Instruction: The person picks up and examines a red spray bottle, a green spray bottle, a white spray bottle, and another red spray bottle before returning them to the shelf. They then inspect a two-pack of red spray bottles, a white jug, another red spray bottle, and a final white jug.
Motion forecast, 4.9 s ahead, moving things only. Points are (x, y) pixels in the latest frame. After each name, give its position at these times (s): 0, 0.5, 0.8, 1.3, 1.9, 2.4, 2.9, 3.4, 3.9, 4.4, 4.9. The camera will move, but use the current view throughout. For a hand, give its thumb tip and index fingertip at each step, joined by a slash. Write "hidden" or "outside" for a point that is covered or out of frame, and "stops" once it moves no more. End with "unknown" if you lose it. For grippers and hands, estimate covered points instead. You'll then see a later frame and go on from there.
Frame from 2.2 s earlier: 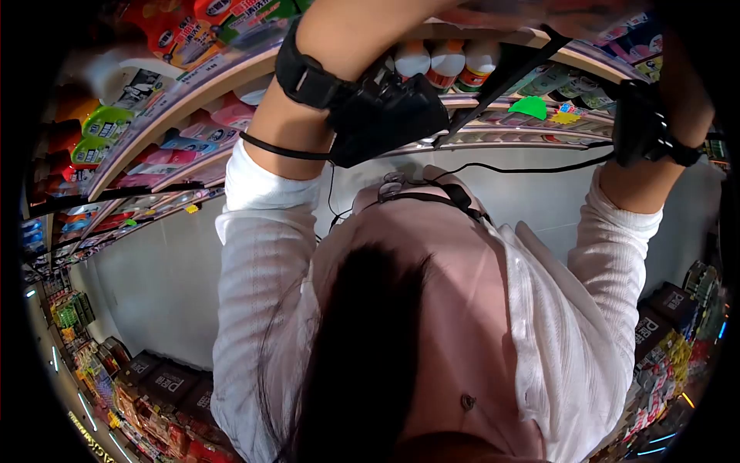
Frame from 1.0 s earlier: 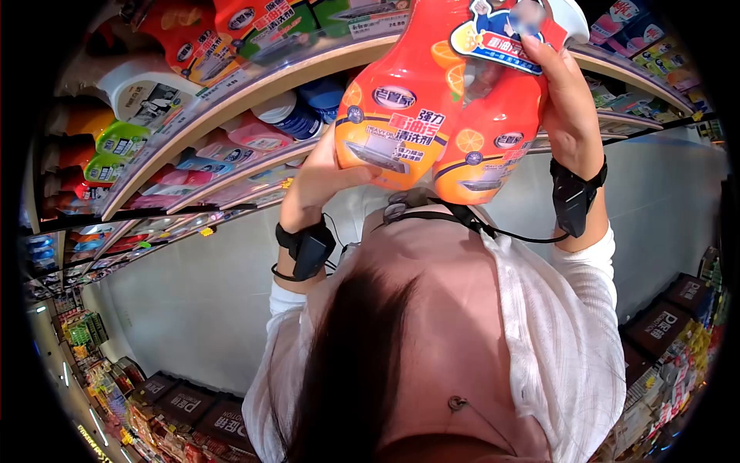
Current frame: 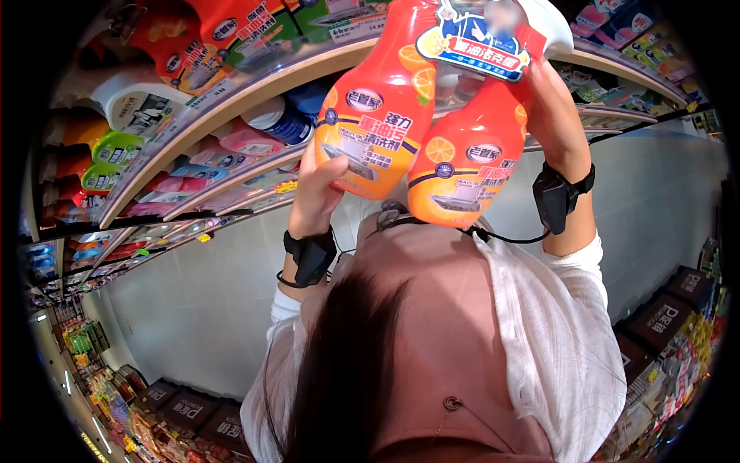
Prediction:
two-pack of red spray bottles: (437, 110) (450, 109) (447, 95) (441, 99) (402, 116) (403, 115) (402, 135) (407, 147) (426, 125) (466, 139) (456, 139)
left hand: (343, 160)/(349, 117) (345, 139)/(363, 114) (393, 166)/(362, 107) (385, 134)/(434, 134) (330, 137)/(360, 112) (337, 166)/(328, 133) (364, 203)/(351, 137) (378, 208)/(370, 164) (386, 189)/(366, 150) (351, 130)/(397, 133) (354, 121)/(387, 113)
right hand: (529, 61)/(498, 41) (548, 63)/(506, 47) (538, 42)/(500, 32) (560, 41)/(504, 11) (458, 72)/(419, 48) (447, 85)/(432, 64) (448, 134)/(430, 95) (451, 170)/(439, 123) (460, 108)/(464, 78) (516, 71)/(485, 57) (493, 74)/(457, 34)

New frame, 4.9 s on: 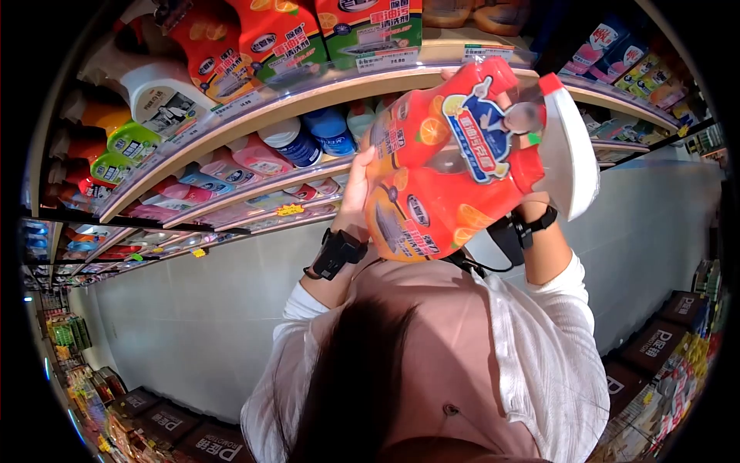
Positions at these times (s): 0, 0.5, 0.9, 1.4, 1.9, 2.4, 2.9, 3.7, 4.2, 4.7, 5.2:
two-pack of red spray bottles: (462, 168) (486, 132) (515, 131) (562, 95) outside outside outside outside outside outside outside
left hand: (370, 147)/(400, 141) (406, 152)/(403, 126) (439, 169)/(415, 124) (474, 106)/(470, 49) (495, 16)/outside (488, 3)/outside (478, 1)/outside (454, 16)/outside (454, 18)/outside (457, 19)/outside (460, 10)/outside
right hand: (498, 109)/(469, 73) (546, 143)/(535, 121) (560, 147)/(568, 120) (568, 103)/(590, 78) outside outside outside outside outside outside outside

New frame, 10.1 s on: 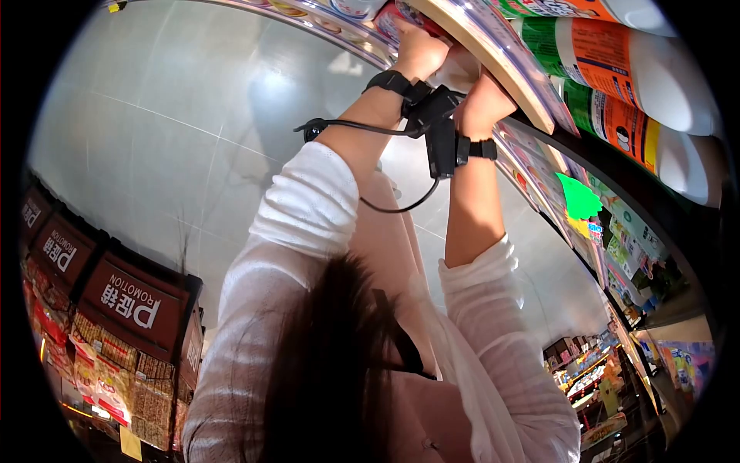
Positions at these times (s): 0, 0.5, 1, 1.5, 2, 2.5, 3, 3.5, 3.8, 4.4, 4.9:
white jug of cleaner: (460, 69) (432, 146) (420, 187) (416, 181) (405, 189) (425, 178) (413, 191) (417, 182) (432, 199) (426, 177) (445, 211)
red jug with blue cap: (407, 21) (421, 32) stops
left hand: (451, 35)/(420, 17) (410, 123)/(409, 94) (393, 241)/(395, 175) (405, 234)/(400, 176) (379, 192)/(387, 173) (414, 253)/(400, 155) (380, 263)/(378, 164) (408, 247)/(387, 172) (375, 219)/(369, 176) (394, 243)/(383, 177) (357, 223)/(391, 215)
right hand: (487, 51)/(511, 51) (475, 133)/(480, 125) (485, 159)/(468, 139) (481, 131)/(457, 145) (485, 129)/(446, 140) (492, 142)/(436, 117) (480, 157)/(424, 131) (399, 231)/(402, 170) (462, 232)/(425, 180) (448, 197)/(444, 155) (502, 238)/(436, 163)

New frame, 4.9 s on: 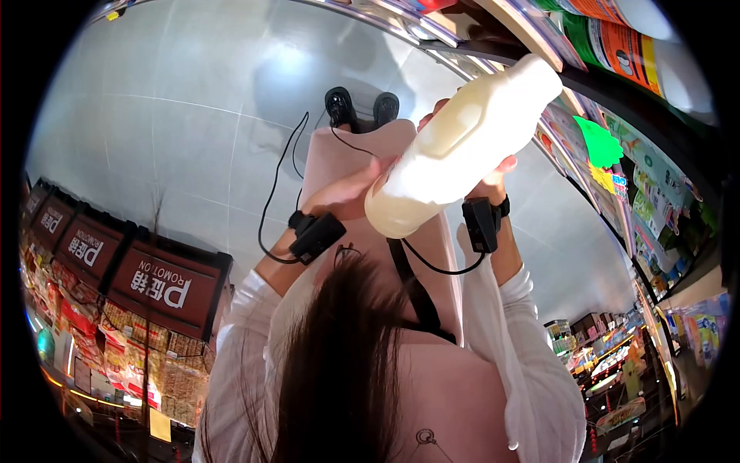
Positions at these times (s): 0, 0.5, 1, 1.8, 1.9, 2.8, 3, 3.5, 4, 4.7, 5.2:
white jug of cleaner: (462, 145) (455, 139) (435, 117) (453, 56) (456, 53) (446, 29) (441, 16) (461, 17) outside (431, 2) outside
left hand: (377, 158)/(412, 158) (397, 163)/(393, 105) (388, 149)/(384, 85) (449, 64)/(455, 30) (449, 59)/(458, 27) (439, 36)/(458, 10) (433, 30)/(452, 2) (455, 23)/(468, 5) (469, 15)/(474, 3) (474, 15)/outside (414, 61)/(415, 29)
right hand: (520, 162)/(450, 99) (494, 199)/(481, 134) (451, 136)/(460, 112) (466, 69)/(478, 56) (466, 68)/(479, 59) (432, 53)/(476, 36) (427, 34)/(472, 17) (451, 32)/(471, 18) (480, 7)/outside (492, 5)/outside outside

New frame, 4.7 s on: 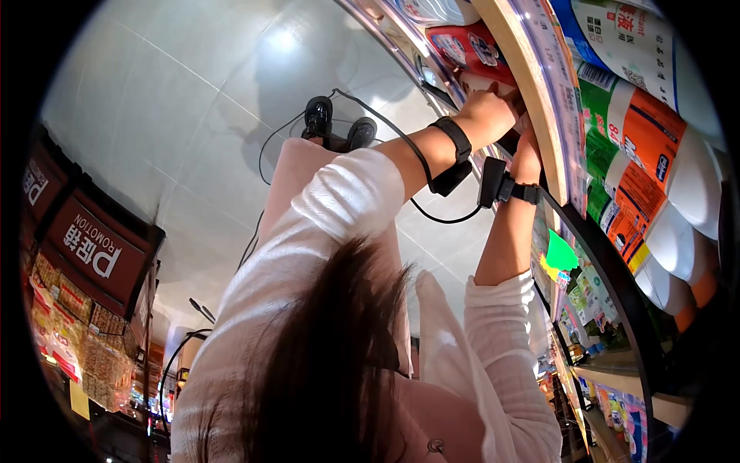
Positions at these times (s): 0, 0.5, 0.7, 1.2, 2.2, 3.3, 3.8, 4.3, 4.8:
red jug with blue cap: (468, 52) (468, 52) (468, 52) (470, 51) (400, 140) (374, 160) (399, 166) (425, 185) (426, 192)
left hand: (510, 113)/(525, 97) (437, 136)/(453, 107) (398, 150)/(407, 121) (370, 157)/(377, 129) (361, 162)/(396, 108) (347, 186)/(356, 151) (321, 146)/(356, 173) (343, 182)/(357, 137) (356, 189)/(368, 141)
right hand: (531, 110)/(541, 103) (502, 90)/(530, 87) (482, 68)/(517, 63) (484, 65)/(509, 50) (412, 158)/(425, 132) (429, 150)/(423, 134) (458, 156)/(447, 135) (482, 221)/(463, 171) (458, 232)/(460, 182)

